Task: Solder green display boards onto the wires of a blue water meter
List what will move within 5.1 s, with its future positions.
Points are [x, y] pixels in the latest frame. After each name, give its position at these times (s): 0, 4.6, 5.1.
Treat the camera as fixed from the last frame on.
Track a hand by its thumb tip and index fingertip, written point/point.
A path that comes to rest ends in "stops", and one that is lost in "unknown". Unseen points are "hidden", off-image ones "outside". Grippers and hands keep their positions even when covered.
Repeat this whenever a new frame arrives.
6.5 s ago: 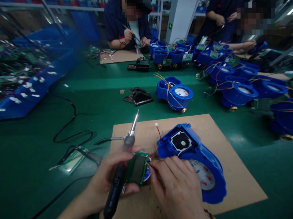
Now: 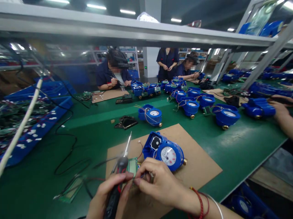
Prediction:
right hand: [138, 182]/[137, 182] [141, 174]/[139, 179] [141, 174]/[139, 179]

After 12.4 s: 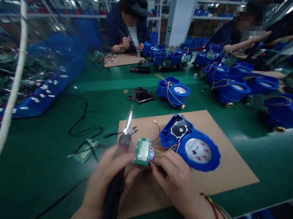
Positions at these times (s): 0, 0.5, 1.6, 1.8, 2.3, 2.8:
black and red soldering iron: [121, 158] [131, 164] [129, 171] [129, 167] [130, 166] [102, 175]
left hand: [130, 170]/[131, 158] [140, 162]/[141, 149] [140, 162]/[140, 149] [141, 161]/[140, 147] [142, 161]/[140, 148] [126, 179]/[110, 167]
right hand: [155, 162]/[153, 165] [206, 196]/[186, 179] [172, 142]/[173, 144] [174, 139]/[176, 143] [170, 164]/[173, 166] [160, 166]/[162, 171]

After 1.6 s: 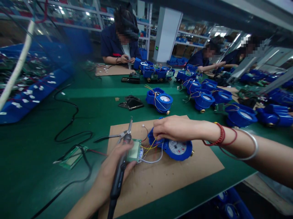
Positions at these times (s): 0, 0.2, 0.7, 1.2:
black and red soldering iron: [121, 167] [121, 164] [122, 163] [100, 165]
left hand: [131, 160]/[131, 147] [132, 159]/[131, 145] [133, 159]/[132, 146] [120, 169]/[107, 157]
right hand: [157, 138]/[159, 140] [159, 135]/[161, 138] [155, 152]/[158, 155] [148, 154]/[150, 159]

